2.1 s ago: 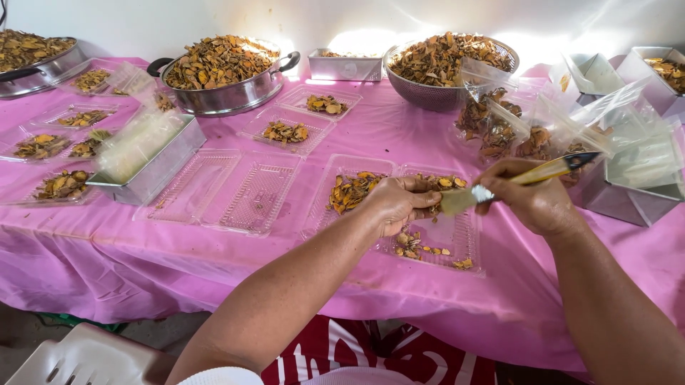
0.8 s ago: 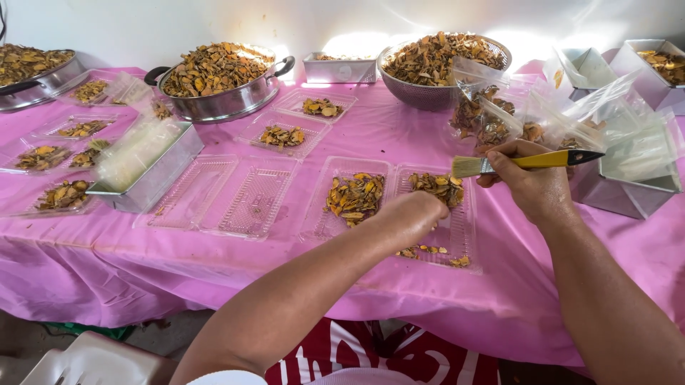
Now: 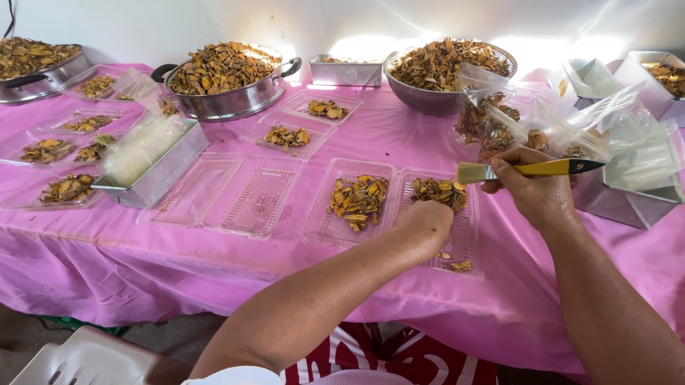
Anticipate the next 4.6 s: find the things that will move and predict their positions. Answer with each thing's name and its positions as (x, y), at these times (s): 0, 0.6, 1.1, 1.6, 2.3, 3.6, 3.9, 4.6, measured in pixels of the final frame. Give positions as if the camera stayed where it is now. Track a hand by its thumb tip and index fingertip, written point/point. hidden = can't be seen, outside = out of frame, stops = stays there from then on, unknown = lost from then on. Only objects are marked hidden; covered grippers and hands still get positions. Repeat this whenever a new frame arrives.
yellow-handled paintbrush: (529, 169) (540, 169) (541, 166) (498, 236) (467, 228) (467, 228) (467, 228) (498, 238)
left hand: (448, 246)/(441, 252) (451, 218)/(457, 215) (435, 175)/(449, 170) (388, 235)/(423, 215) (376, 350)/(395, 330) (377, 306)/(384, 304) (394, 246)/(404, 242) (387, 243)/(401, 253)
right hand: (494, 162)/(489, 165) (502, 157)/(494, 160) (514, 163)/(513, 153) (510, 241)/(489, 209) (457, 326)/(423, 273) unknown

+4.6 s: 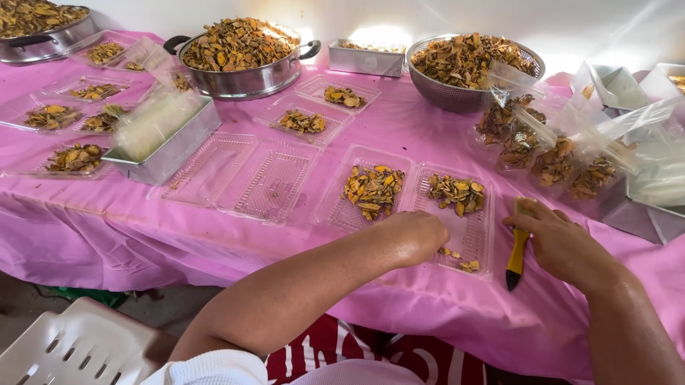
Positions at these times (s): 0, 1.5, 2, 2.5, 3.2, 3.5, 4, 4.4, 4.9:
yellow-handled paintbrush: (518, 246) (526, 187) (565, 168) (549, 175) (541, 178) (541, 178) (541, 178) (546, 177) (516, 191)
left hand: (409, 243)/(422, 254) (436, 191)/(429, 185) (458, 178)/(455, 174) (435, 246)/(440, 245) (441, 250)/(472, 259) (436, 253)/(442, 262) (442, 257)/(444, 270) (456, 237)/(461, 245) (440, 194)/(441, 187)
right hand: (533, 234)/(501, 220) (495, 182)/(492, 176) (526, 163)/(531, 163) (511, 172)/(510, 171) (504, 177)/(503, 176) (505, 176)/(504, 175) (503, 176)/(503, 173) (508, 174)/(508, 170) (485, 201)/(480, 196)

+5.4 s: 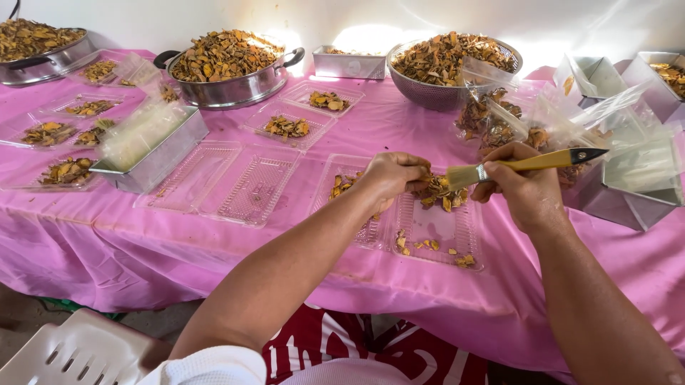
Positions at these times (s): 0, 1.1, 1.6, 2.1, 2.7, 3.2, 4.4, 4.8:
yellow-handled paintbrush: (524, 166) (522, 167) (520, 167) (521, 167) (531, 167) (512, 175) (557, 156) (557, 156)
left hand: (426, 171)/(428, 169) (394, 241)/(405, 257) (418, 253)/(432, 269) (401, 253)/(408, 264) (430, 230)/(432, 225) (430, 193)/(426, 188) (457, 269)/(471, 274) (455, 268)/(475, 270)
right hand: (486, 163)/(485, 164) (485, 167)/(484, 166) (482, 168)/(481, 167) (482, 168)/(482, 165) (493, 167)/(493, 165) (479, 183)/(476, 181) (515, 153)/(519, 155) (516, 152)/(521, 155)

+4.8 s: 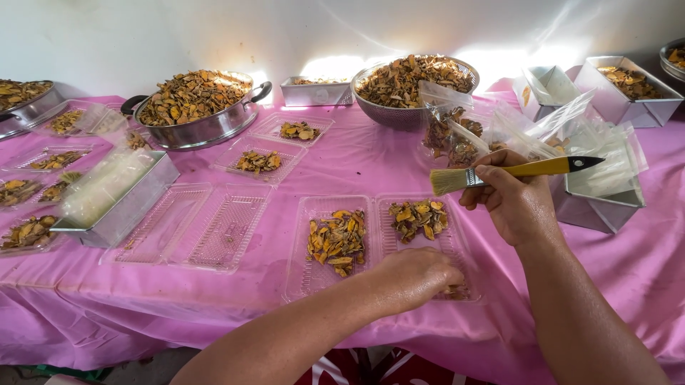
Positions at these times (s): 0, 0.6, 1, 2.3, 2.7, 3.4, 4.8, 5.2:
yellow-handled paintbrush: (517, 171) (516, 172) (516, 171) (516, 170) (518, 169) (504, 174) stops
left hand: (435, 292)/(455, 292) (421, 300)/(438, 307) (414, 293)/(430, 307) (404, 297)/(416, 309) (406, 269)/(422, 264) (405, 206)/(407, 198) (408, 290)/(423, 297) (396, 284)/(398, 281)
right hand: (478, 171)/(483, 173) (477, 171)/(480, 171) (477, 170)/(481, 171) (479, 168)/(484, 171) (478, 169)/(487, 171) (467, 180)/(467, 175) (464, 179)/(462, 179) (463, 180)/(460, 180)

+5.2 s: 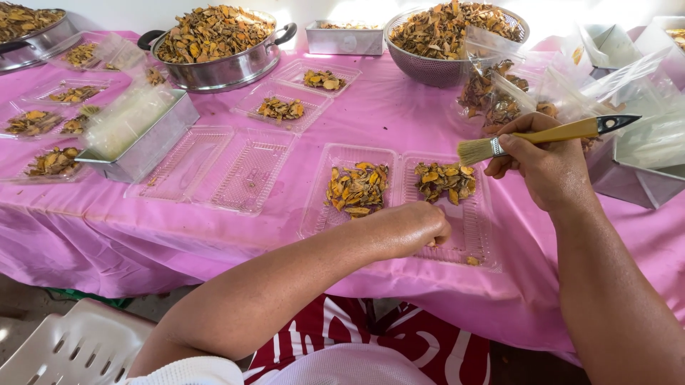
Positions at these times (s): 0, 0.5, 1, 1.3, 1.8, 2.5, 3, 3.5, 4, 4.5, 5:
yellow-handled paintbrush: (548, 136) (547, 136) (556, 136) (529, 146) (554, 136) (553, 137) (550, 138) stops
left hand: (418, 240)/(422, 237) (421, 233)/(428, 243) (435, 188)/(441, 176) (431, 158)/(431, 147) (426, 209)/(460, 188) (416, 232)/(421, 239) (412, 231)/(420, 234) (427, 235)/(434, 236) (414, 230)/(428, 240) (426, 246)/(431, 253) (454, 258)/(459, 273)
right hand: (503, 139)/(500, 139) (502, 140)/(500, 138) (507, 136)/(509, 135) (485, 156)/(483, 156) (507, 140)/(504, 139) (506, 140)/(505, 138) (503, 141)/(502, 140) (504, 142)/(502, 141) (502, 141)/(500, 141) stops

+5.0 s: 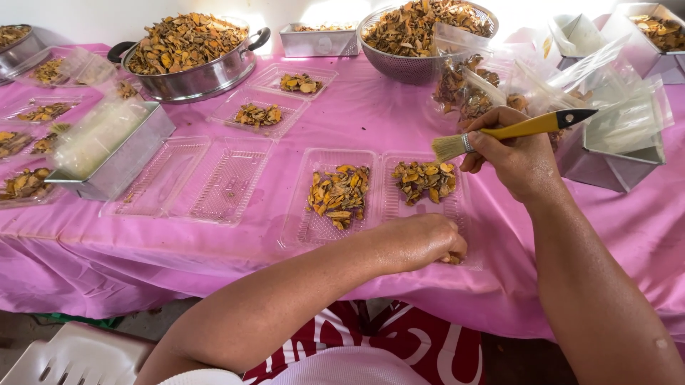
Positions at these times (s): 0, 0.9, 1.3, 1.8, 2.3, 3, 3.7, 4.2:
yellow-handled paintbrush: (514, 130) (515, 143) (564, 127) (565, 127) (557, 124) (488, 148) (542, 205) (542, 205)
open clear clamshell container with dried slices: (378, 205) (378, 205) (378, 205) (378, 205) (383, 220) (396, 197) (399, 218) (399, 218)
small dried yellow slice: (452, 259) (425, 165) hidden hidden hidden hidden hidden hidden
left hand: (435, 254)/(440, 268) (431, 167)/(425, 159) (440, 160)/(448, 159) (368, 137)/(372, 137) (324, 165)/(321, 171) (334, 161)/(337, 159) (354, 170)/(357, 151) (366, 146)/(371, 120)
right hand: (469, 134)/(469, 134) (466, 148)/(464, 137) (515, 122)/(516, 120) (515, 123)/(514, 121) (510, 121)/(512, 121) (479, 158)/(478, 141) (547, 200)/(572, 193) (671, 140)/(665, 141)

